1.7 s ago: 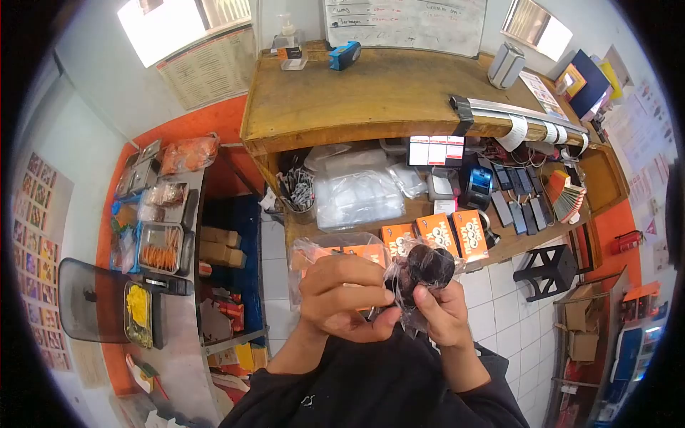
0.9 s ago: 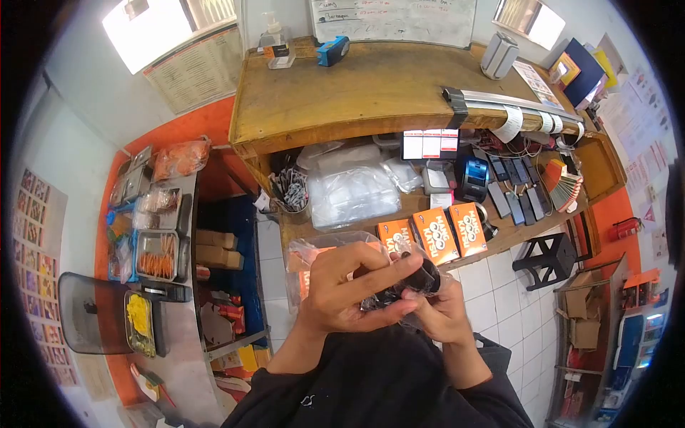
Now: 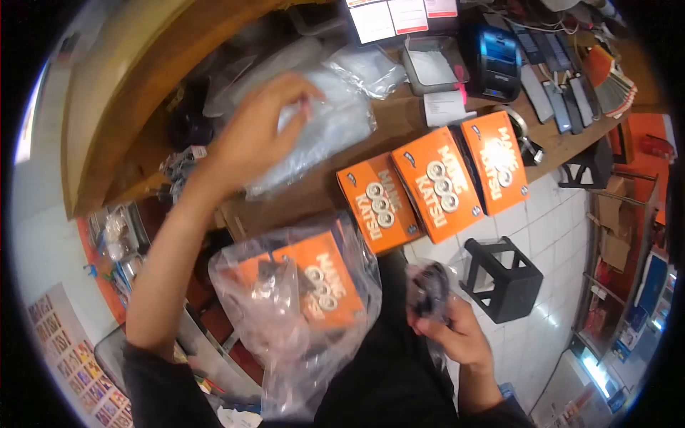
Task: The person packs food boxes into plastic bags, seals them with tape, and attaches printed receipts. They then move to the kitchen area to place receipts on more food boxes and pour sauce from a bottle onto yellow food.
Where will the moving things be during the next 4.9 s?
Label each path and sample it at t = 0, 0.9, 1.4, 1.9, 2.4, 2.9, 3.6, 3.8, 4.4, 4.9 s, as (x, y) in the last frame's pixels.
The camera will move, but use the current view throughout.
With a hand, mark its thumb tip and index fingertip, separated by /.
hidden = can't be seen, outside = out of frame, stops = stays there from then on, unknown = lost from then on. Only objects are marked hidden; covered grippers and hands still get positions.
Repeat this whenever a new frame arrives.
bunch of wrapped black plastic spoons: (430, 296) (510, 239) (501, 222) (491, 219) outside hidden hidden hidden hidden outside
second bunch of wrapped black plastic spoons: hidden hidden (280, 44) (375, 175) outside hidden hidden hidden outside (107, 417)
left hand: (312, 113)/(319, 97) outside (256, 50)/(263, 55) (332, 197)/(330, 135) outside unknown
right hand: (418, 324)/(412, 299) (504, 248)/(497, 234) (489, 239)/(483, 230) (415, 227)/(429, 199) outside outside unknown

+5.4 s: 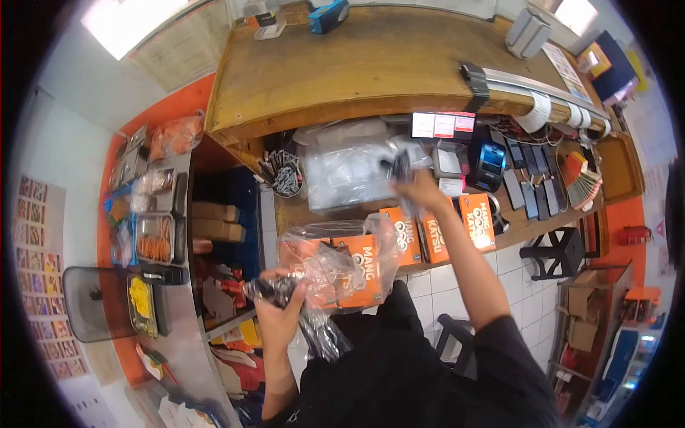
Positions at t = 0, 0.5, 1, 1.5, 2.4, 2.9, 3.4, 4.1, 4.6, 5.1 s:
bunch of wrapped black plastic spoons: (402, 173) (386, 212) (436, 235) (314, 238) hidden hidden hidden hidden hidden hidden
second bunch of wrapped black plastic spoons: (291, 301) (293, 263) (321, 258) hidden hidden hidden hidden hidden hidden hidden
clear plastic bag of orange food boxes: (337, 267) (337, 267) (337, 267) (321, 275) (328, 275) (330, 267) (334, 265) (333, 267) stops
left hand: (301, 288)/(286, 276) (305, 247)/(307, 230) (331, 284)/(327, 253) (235, 269)/(234, 245) (239, 290)/(239, 270) (306, 302)/(264, 239) (300, 267)/(302, 254) (296, 267)/(299, 250) (339, 297)/(319, 250) (285, 263)/(291, 271)
right hand: (392, 187)/(397, 182) (359, 241)/(356, 222) (413, 260)/(413, 209) (330, 242)/(326, 229) (395, 304)/(411, 291) (360, 325)/(359, 253) (319, 283)/(318, 273) (311, 285)/(304, 260) (315, 266)/(315, 266) (339, 314)/(329, 270)

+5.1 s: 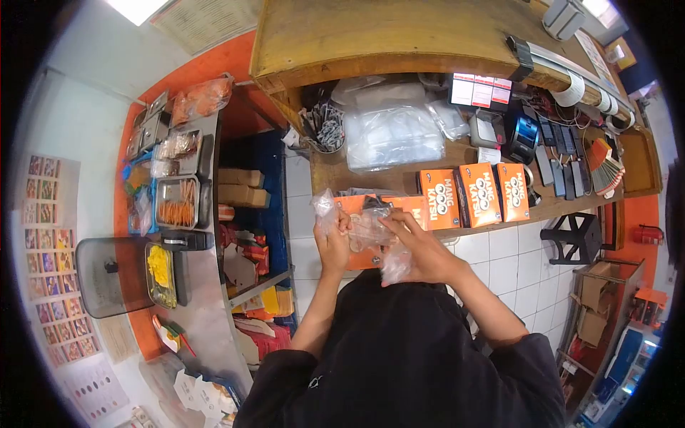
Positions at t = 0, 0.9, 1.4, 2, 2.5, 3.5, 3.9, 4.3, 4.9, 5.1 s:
clear plastic bag of orange food boxes: (375, 230) (376, 227) (376, 228) (383, 230) (382, 228) (384, 224) (383, 224) (394, 220) (420, 204) (377, 228)
left hand: (335, 216)/(340, 225) (352, 219)/(354, 218) (341, 207)/(350, 218) (375, 212)/(381, 206) (379, 244)/(372, 212) (398, 219)/(395, 204) (378, 219)/(379, 215) (373, 210)/(376, 213) (416, 202)/(394, 195) (364, 225)/(354, 239)
right hand: (392, 271)/(385, 223) (386, 231)/(386, 226) (402, 247)/(403, 238) (392, 223)/(380, 210) (363, 231)/(365, 227) (405, 268)/(407, 224) (472, 226)/(466, 221) (548, 137)/(546, 129) (553, 147)/(552, 136) (555, 175)/(553, 164)

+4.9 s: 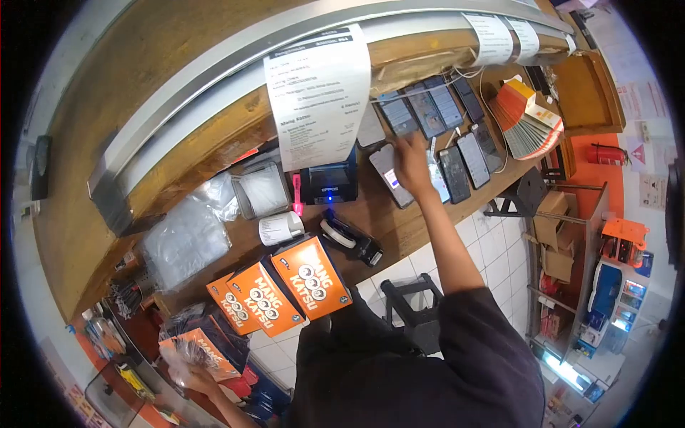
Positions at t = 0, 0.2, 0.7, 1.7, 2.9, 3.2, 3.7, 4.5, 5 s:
left hand: (188, 358)/(174, 355) (187, 356)/(190, 363) (195, 369)/(197, 371) (196, 368)/(195, 365) stops
right hand: (399, 152)/(392, 135) (411, 198)/(404, 182) (259, 208)/(260, 206) (385, 124)/(382, 125) (384, 126)/(386, 125) (384, 124)/(387, 122) (384, 123)/(387, 121) (382, 122)/(384, 121) (370, 111)/(373, 110)

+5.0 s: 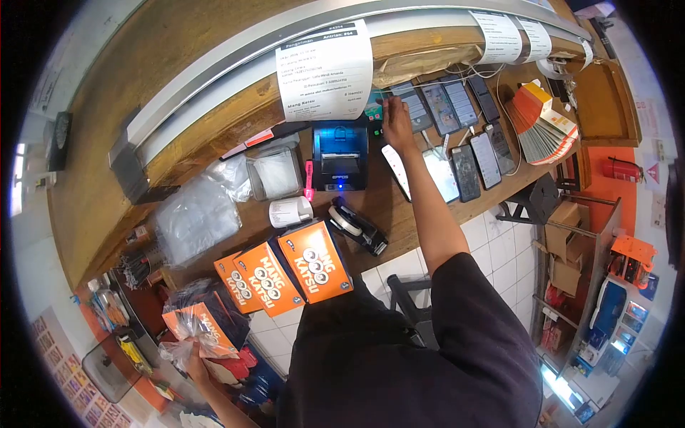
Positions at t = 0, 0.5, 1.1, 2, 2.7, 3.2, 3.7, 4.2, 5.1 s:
right hand: (384, 104)/(387, 103) (391, 110)/(393, 110) (387, 103)/(389, 103) (244, 256)/(240, 250) (192, 343)/(189, 336) (196, 345)/(198, 343) (197, 345)/(194, 342) (201, 348)/(195, 344) (204, 345)/(202, 342)

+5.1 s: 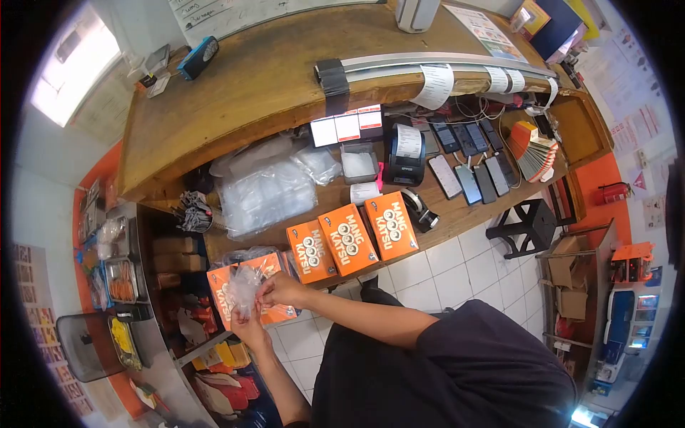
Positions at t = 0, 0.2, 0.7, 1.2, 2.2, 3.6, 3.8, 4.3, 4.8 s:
white printed paper receipt: (433, 86) (433, 86) (433, 86) (433, 86) (433, 86) (443, 248) (451, 251) (428, 280) (255, 327)
left hand: (253, 304)/(244, 300) (254, 306)/(245, 300) (254, 309)/(249, 305) (254, 305)/(244, 296) (309, 302)/(308, 299) (444, 237)/(443, 233) (446, 230)/(449, 229) (409, 272)/(411, 270) (234, 320)/(227, 312)
right hand: (261, 300)/(258, 298) (259, 301)/(256, 298) (259, 304)/(256, 300) (272, 314)/(266, 311) (449, 147)/(449, 148) (462, 245)/(463, 244) (469, 254)/(470, 254) (450, 280)/(452, 276) (274, 317)/(276, 314)

